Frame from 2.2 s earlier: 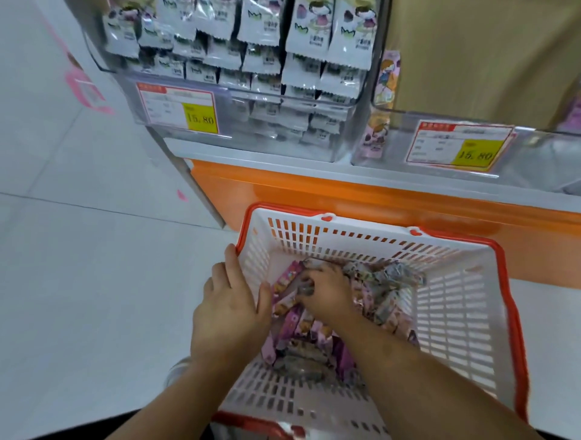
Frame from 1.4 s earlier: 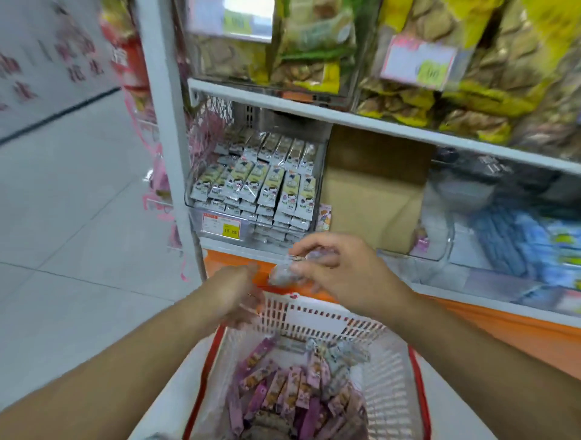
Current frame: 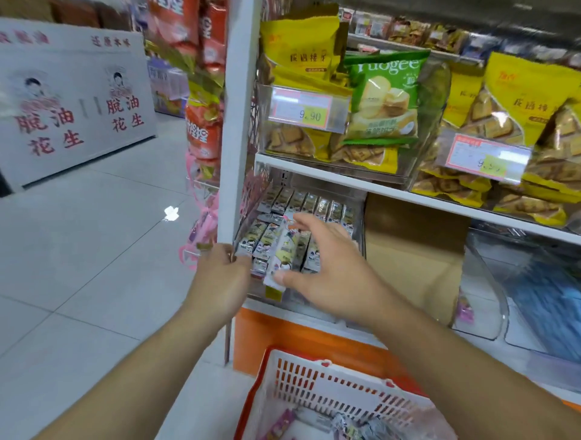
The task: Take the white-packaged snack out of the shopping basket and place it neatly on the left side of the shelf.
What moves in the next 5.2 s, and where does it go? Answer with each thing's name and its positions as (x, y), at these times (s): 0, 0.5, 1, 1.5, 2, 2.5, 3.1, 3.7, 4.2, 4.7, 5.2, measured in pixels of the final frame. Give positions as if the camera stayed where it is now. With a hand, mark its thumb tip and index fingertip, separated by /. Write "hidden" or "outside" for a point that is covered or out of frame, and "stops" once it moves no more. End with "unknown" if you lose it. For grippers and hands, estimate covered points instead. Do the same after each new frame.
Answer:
white snack packet: (284, 253) (266, 231) stops
white snack packet: hidden hidden hidden hidden hidden outside (343, 358) (337, 323) (282, 240) (252, 222) (251, 226)
left hand: (247, 254)/(242, 249) (237, 252)/(237, 257) (239, 253)/(237, 255) (277, 349)/(265, 356) (278, 407)/(257, 373) (278, 412)/(257, 375) (343, 344)/(350, 356) (342, 330)/(330, 328) (241, 247)/(243, 252) (217, 239)/(240, 253) (229, 238)/(241, 255)
right hand: (273, 273)/(291, 210) (250, 238)/(273, 200) (256, 237)/(277, 197) (324, 363)/(322, 356) outside outside (350, 368)/(339, 289) (329, 344)/(341, 271) (269, 255)/(289, 200) (239, 231)/(258, 199) (239, 235)/(259, 201)

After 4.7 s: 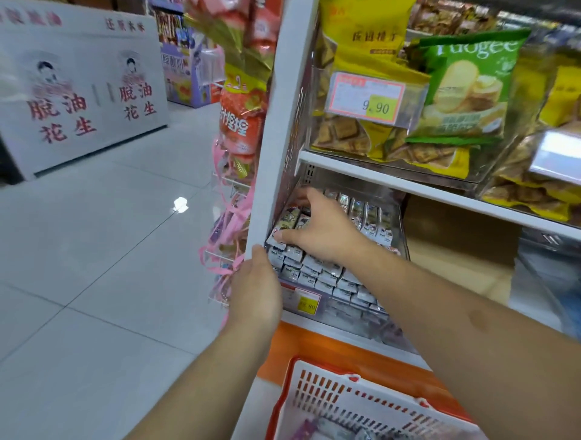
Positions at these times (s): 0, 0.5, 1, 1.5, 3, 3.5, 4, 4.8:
white snack packet: hidden hidden hidden hidden (470, 412) (444, 384) (392, 361) (394, 323)
left hand: (251, 246)/(275, 262) (265, 245)/(273, 262) (309, 299)/(310, 307) (321, 435)/(304, 374) (451, 402)/(456, 399) (447, 378)/(425, 403) (404, 337)/(374, 327) (353, 277)/(346, 289)
right hand: (272, 236)/(291, 199) (271, 240)/(292, 202) (366, 305)/(366, 282) outside (479, 387)/(466, 347) (420, 428)/(415, 317) (409, 437)/(415, 392) (378, 345)/(395, 266)

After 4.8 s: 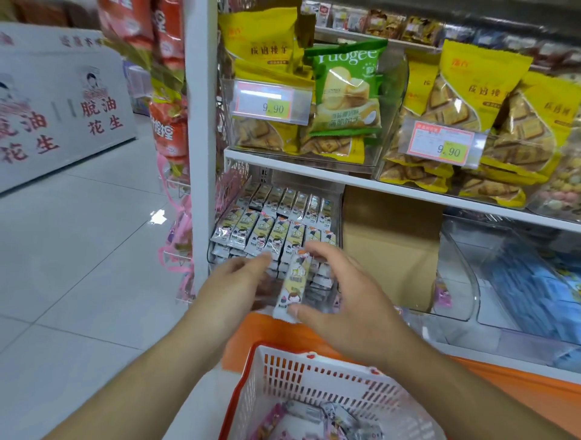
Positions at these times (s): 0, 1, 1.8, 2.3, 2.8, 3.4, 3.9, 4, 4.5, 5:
white snack packet: (294, 284) (247, 186) stops
white snack packet: hidden hidden hidden (358, 428) (348, 429) (356, 384) (329, 359) (326, 355) (275, 233) (264, 190)
left hand: (271, 253)/(271, 266) (218, 239)/(215, 238) (280, 363)/(271, 351) (279, 406)/(246, 369) (282, 409)/(248, 368) (334, 350)/(346, 372) (337, 347)/(330, 353) (335, 343)/(332, 349) (231, 271)/(198, 240) (233, 274)/(212, 250)
right hand: (288, 306)/(302, 240) (241, 191)/(254, 170) (342, 374)/(338, 371) outside/(354, 415) (355, 439)/(351, 422) (373, 421)/(351, 387) (324, 395)/(323, 315) (320, 388)/(322, 313) (269, 239)/(276, 209) (253, 192)/(276, 190)

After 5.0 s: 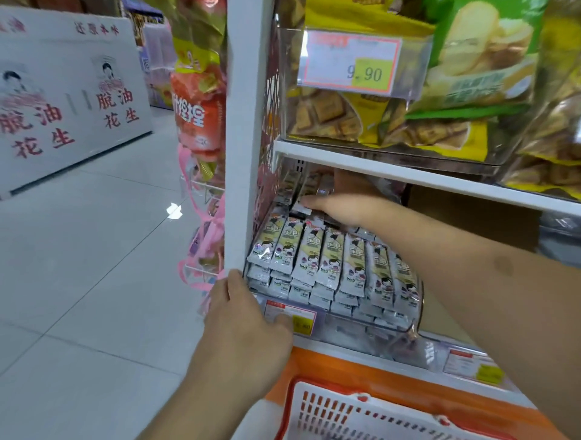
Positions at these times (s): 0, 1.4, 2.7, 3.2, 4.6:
white snack packet: hidden hidden outside outside (322, 197)
left hand: (280, 310)/(249, 273) outside/(296, 420) outside outside (293, 309)/(231, 254)
right hand: (298, 196)/(322, 193) outside outside outside/(477, 414) (316, 200)/(330, 168)

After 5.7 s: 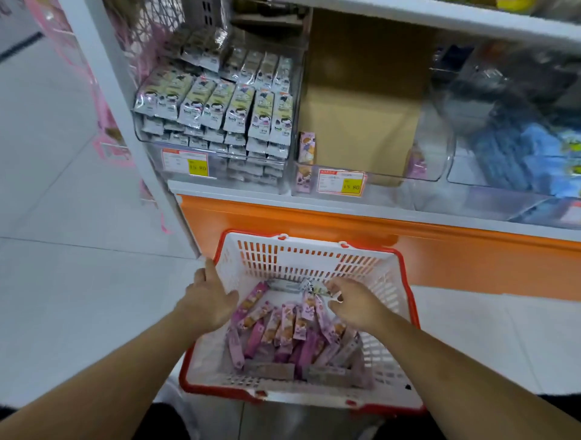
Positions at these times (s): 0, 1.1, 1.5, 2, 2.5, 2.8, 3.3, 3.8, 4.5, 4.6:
white snack packet: (320, 289) (314, 278) (316, 257) (277, 190) (241, 149) (228, 69) (228, 48) (227, 46) (232, 49) (232, 49)
left hand: (239, 289)/(208, 256) (253, 295)/(207, 259) (303, 234)/(303, 246) (286, 206)/(285, 221) (246, 162)/(257, 180) (161, 140)/(131, 130) (176, 151)/(138, 126) (174, 153)/(132, 122) (247, 268)/(226, 243) (243, 286)/(217, 253)
right hand: (330, 303)/(326, 292) (317, 289)/(313, 278) (314, 250)/(312, 235) (280, 235)/(281, 161) (255, 196)/(256, 119) (225, 98)/(247, 33) (218, 58)/(241, 18) (225, 51)/(245, 4) (308, 278)/(302, 272) (316, 306)/(309, 298)

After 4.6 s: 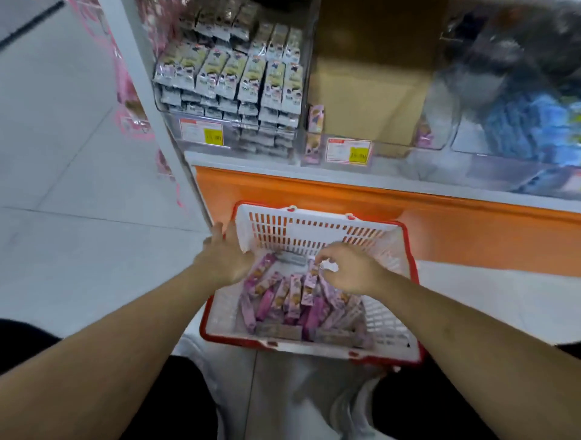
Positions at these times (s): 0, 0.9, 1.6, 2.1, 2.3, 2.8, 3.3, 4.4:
white snack packet: (278, 331) (281, 324) (314, 195) (284, 163) (279, 145) (267, 36) (262, 23) (261, 29)
left hand: (255, 250)/(231, 221) (265, 263)/(234, 236) (313, 207)/(302, 198) (291, 154)/(285, 172) (263, 129)/(272, 150) (194, 137)/(164, 107) (204, 137)/(144, 90) (260, 266)/(229, 233)
right hand: (323, 270)/(317, 264) (281, 320)/(278, 314) (322, 143)/(316, 181) (274, 185)/(281, 113) (272, 166)/(278, 95) (258, 41)/(274, 14) (252, 28)/outside (344, 294)/(330, 285)

